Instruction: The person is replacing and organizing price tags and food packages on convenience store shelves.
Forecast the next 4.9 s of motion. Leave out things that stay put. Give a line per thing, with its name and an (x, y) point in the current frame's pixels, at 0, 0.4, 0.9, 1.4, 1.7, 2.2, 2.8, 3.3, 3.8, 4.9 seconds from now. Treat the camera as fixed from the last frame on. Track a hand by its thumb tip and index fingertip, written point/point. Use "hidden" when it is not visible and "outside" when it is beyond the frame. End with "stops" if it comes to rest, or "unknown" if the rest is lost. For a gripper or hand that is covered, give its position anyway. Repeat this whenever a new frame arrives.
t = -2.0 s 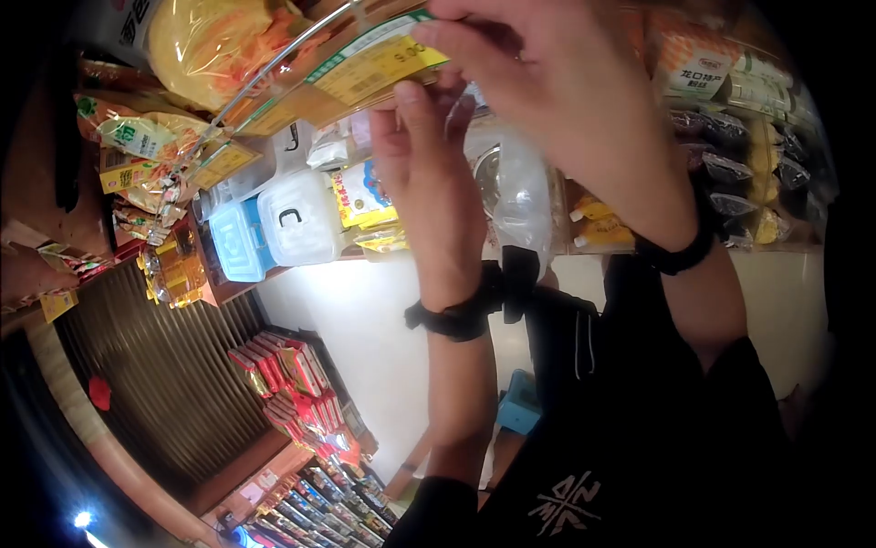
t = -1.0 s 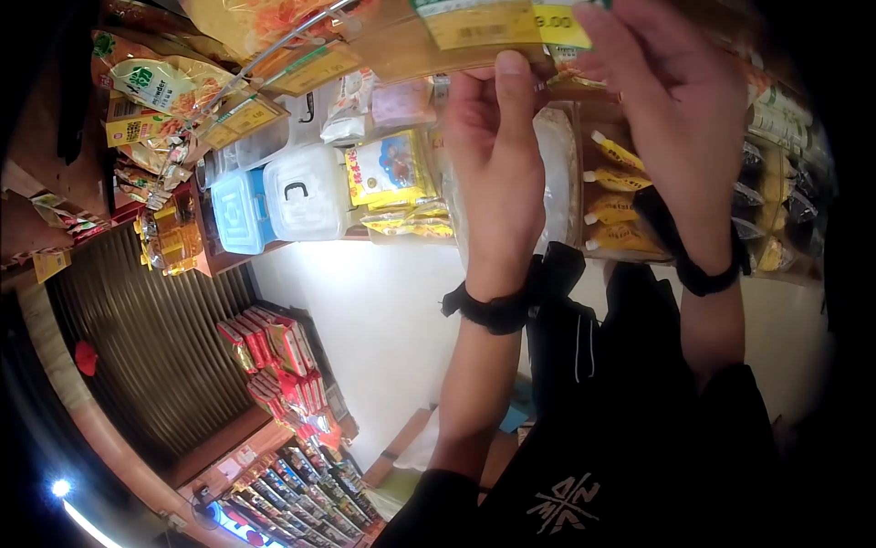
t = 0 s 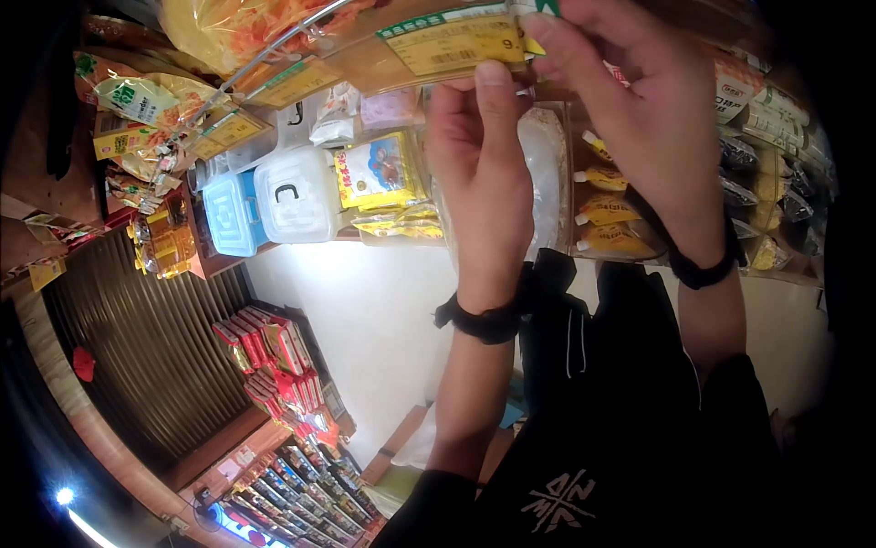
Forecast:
green, white and yellow 9.00 price tag: (463, 38) (468, 38) (463, 42) outside hidden hidden hidden hidden hidden (774, 85)
clear amber price tag holder: (427, 52) (428, 50) (426, 52) (425, 45) (407, 31) stops
clear amber price tag holder: hidden hidden hidden hidden (637, 6) (693, 52) (693, 57) (700, 61) (703, 63) (688, 55)
left hand: (484, 71)/(506, 55) (484, 67)/(512, 57) (481, 68)/(509, 59) (488, 66)/(506, 49) (620, 51)/(600, 21) (664, 64)/(673, 56) (660, 68)/(673, 52) (658, 78)/(657, 43) (664, 77)/(666, 44) (657, 78)/(647, 45)
right hand: (546, 30)/(565, 41) (519, 29)/(531, 35) (518, 40)/(567, 67) outside unknown

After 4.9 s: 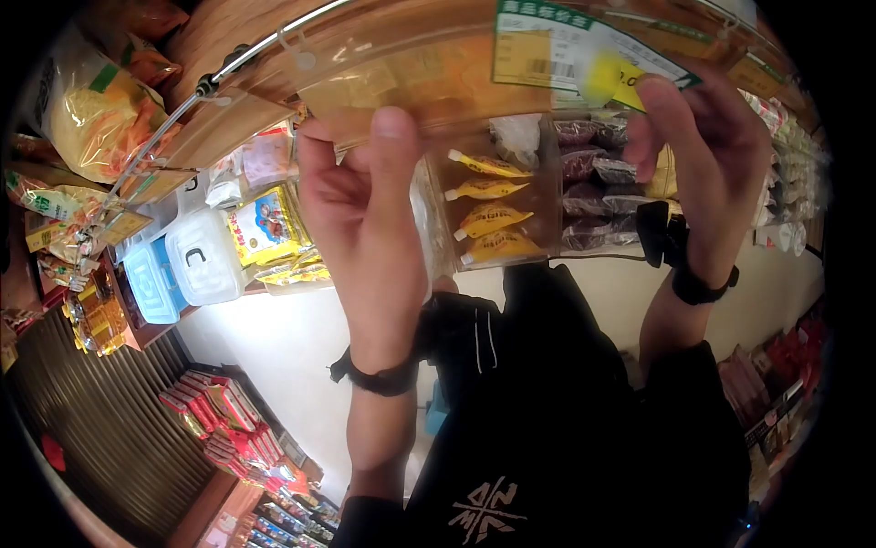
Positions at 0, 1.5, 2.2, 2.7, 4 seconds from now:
green, white and yellow 9.00 price tag: (586, 58) (460, 66) (465, 62) (472, 60) (461, 20)
clear amber price tag holder: (427, 82) (409, 81) (420, 76) (420, 74) (449, 25)
left hand: (383, 128)/(377, 95) (377, 118)/(350, 80) (394, 104)/(367, 76) (388, 102)/(369, 76) (561, 410)/(560, 403)
right hand: (643, 84)/(632, 51) (533, 50)/(555, 79) (551, 48)/(566, 93) (547, 46)/(564, 90) (623, 470)/(627, 467)

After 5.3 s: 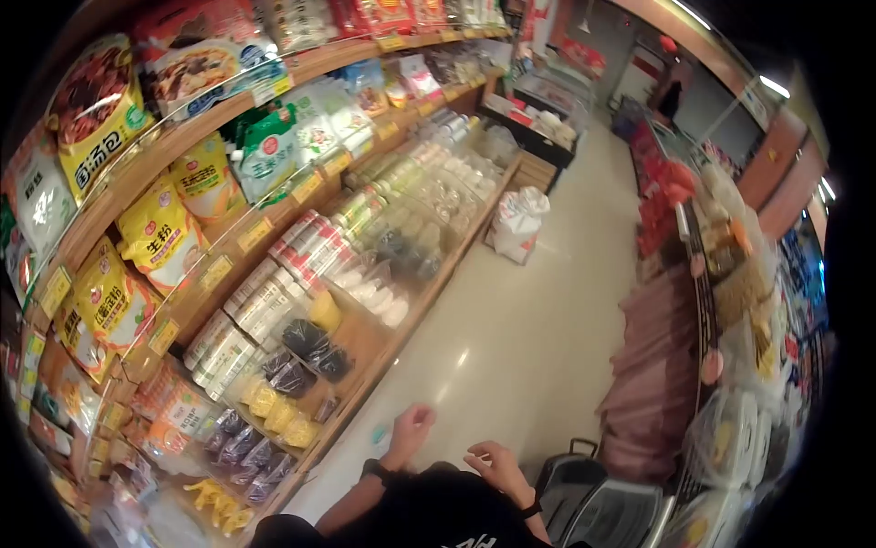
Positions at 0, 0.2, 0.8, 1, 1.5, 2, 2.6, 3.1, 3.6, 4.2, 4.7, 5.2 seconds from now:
white and pink pouch: (418, 75) (418, 75) (418, 75) (418, 75) (418, 75) (418, 75) (418, 75) (415, 74) (412, 71) (402, 75) (393, 84) (404, 90)
left hand: (433, 414)/(432, 412) (423, 388)/(421, 386) (419, 339)/(415, 340) (441, 304)/(437, 304) (486, 256)/(482, 257) (472, 217)/(468, 218) (459, 173)/(455, 173) (433, 81)/(414, 81) (432, 71)/(409, 70) (415, 71)/(388, 79) (396, 71)/(389, 74) (401, 71)/(385, 66)
right hand: (468, 458)/(473, 451) (470, 416)/(475, 409) (473, 330)/(471, 324) (499, 289)/(498, 285) (514, 253)/(512, 250) (499, 225)/(498, 224) (474, 146)/(471, 142) (436, 82)/(430, 80) (432, 77)/(419, 79) (416, 74)/(401, 72) (400, 76)/(389, 78) (414, 70)/(408, 69)

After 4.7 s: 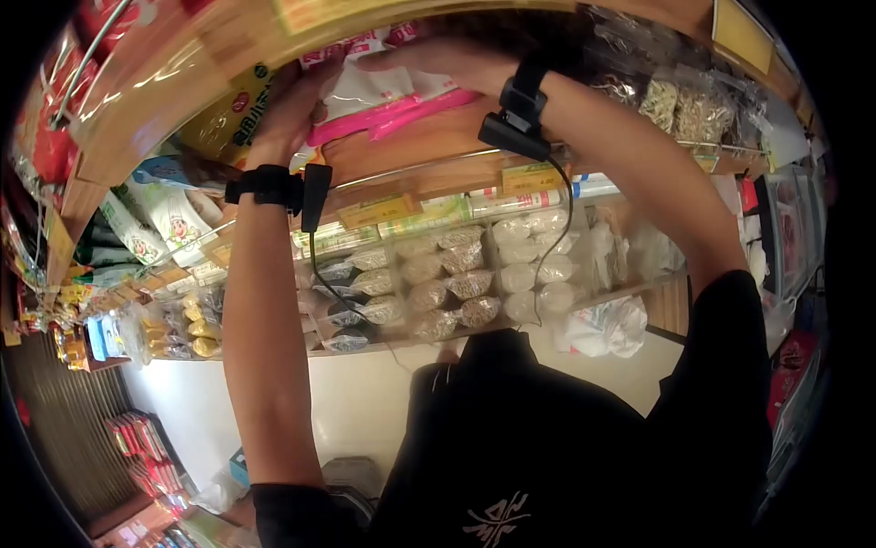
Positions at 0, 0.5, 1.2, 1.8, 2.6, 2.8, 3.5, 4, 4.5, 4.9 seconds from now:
white and pink pouch: (372, 71) (382, 107) (381, 113) (380, 119) (357, 145) stops
small brown packet: hidden hidden hidden hidden hidden hidden (526, 71) (380, 378) (305, 475) (320, 504)
left hand: (341, 54)/(335, 53) (354, 59)/(303, 39) (447, 106)/(431, 58) (445, 105)/(427, 62) (422, 402)/(410, 391) (410, 421)/(398, 413) (410, 489)/(398, 479) (391, 504)/(383, 497) (362, 509)/(360, 503) (382, 522)/(383, 519)
right hand: (364, 67)/(384, 43) (457, 44)/(444, 30) (481, 31)/(475, 30) (495, 65)/(477, 61) (481, 13)/outside (482, 26)/(476, 19) (568, 66)/(569, 31) (401, 401)/(401, 379) (316, 475)/(306, 470) (321, 500)/(312, 499)

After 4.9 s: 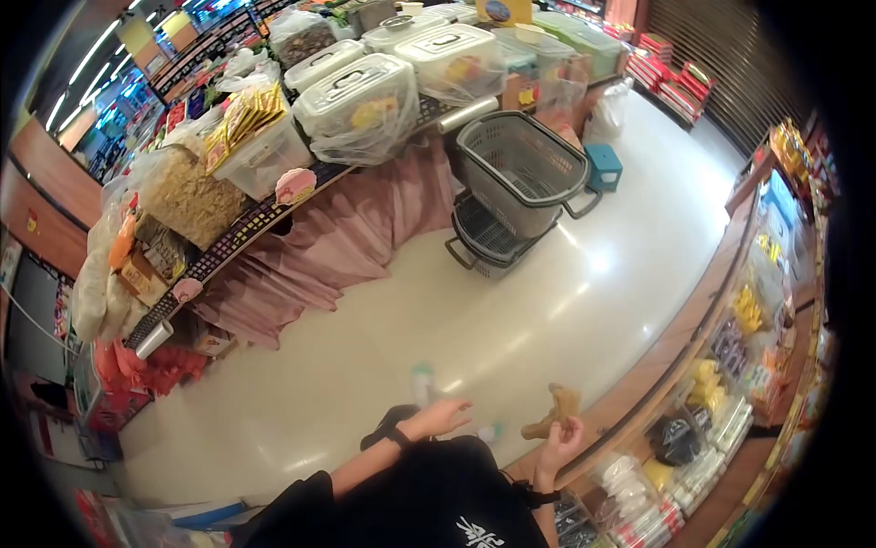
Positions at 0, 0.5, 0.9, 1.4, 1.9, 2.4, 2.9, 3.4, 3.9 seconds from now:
small brown packet: (556, 411) (498, 338) (452, 285) (484, 295) (547, 342) (708, 351) (820, 328) hidden hidden
left hand: (470, 419)/(469, 405) (407, 334)/(411, 323) (368, 297)/(371, 289) (416, 317)/(426, 308) (517, 371)/(533, 353) (616, 397)/(627, 388) (659, 345)/(664, 342) (684, 313)/(685, 310) (691, 316)/(690, 311)
right hand: (556, 425)/(568, 417) (498, 347)/(510, 343) (454, 293)/(463, 287) (468, 316)/(480, 307) (537, 363)/(548, 355) (696, 374)/(701, 375) (813, 344)/(816, 345) unknown

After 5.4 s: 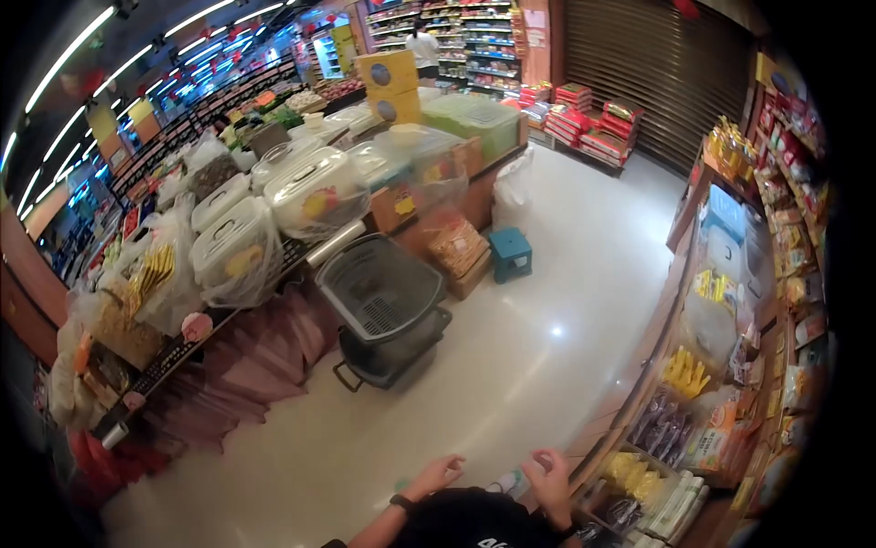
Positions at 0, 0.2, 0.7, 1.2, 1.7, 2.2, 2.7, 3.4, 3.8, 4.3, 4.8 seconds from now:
yellow baking powder packet: (151, 271) (151, 271) (151, 271) (151, 271) (151, 271) (151, 271) (151, 271) (151, 267) (158, 273) (178, 327) (171, 362)
left hand: (460, 472)/(463, 461) (410, 474)/(412, 469) (310, 463)/(313, 463) (276, 420)/(278, 420) (243, 379)/(245, 380) (218, 367)/(219, 368) (144, 296)/(138, 290) (144, 283)/(136, 275) (140, 298)/(137, 292) (162, 323)/(164, 318) (151, 345)/(153, 340)
right hand: (525, 463)/(534, 452) (458, 462)/(466, 452) (317, 455)/(321, 449) (283, 402)/(289, 398) (247, 345)/(250, 341) (215, 332)/(218, 330) (151, 278)/(154, 273) (139, 270)/(145, 266) (146, 269)/(148, 268) (164, 326)/(170, 319) (161, 358)/(166, 352)

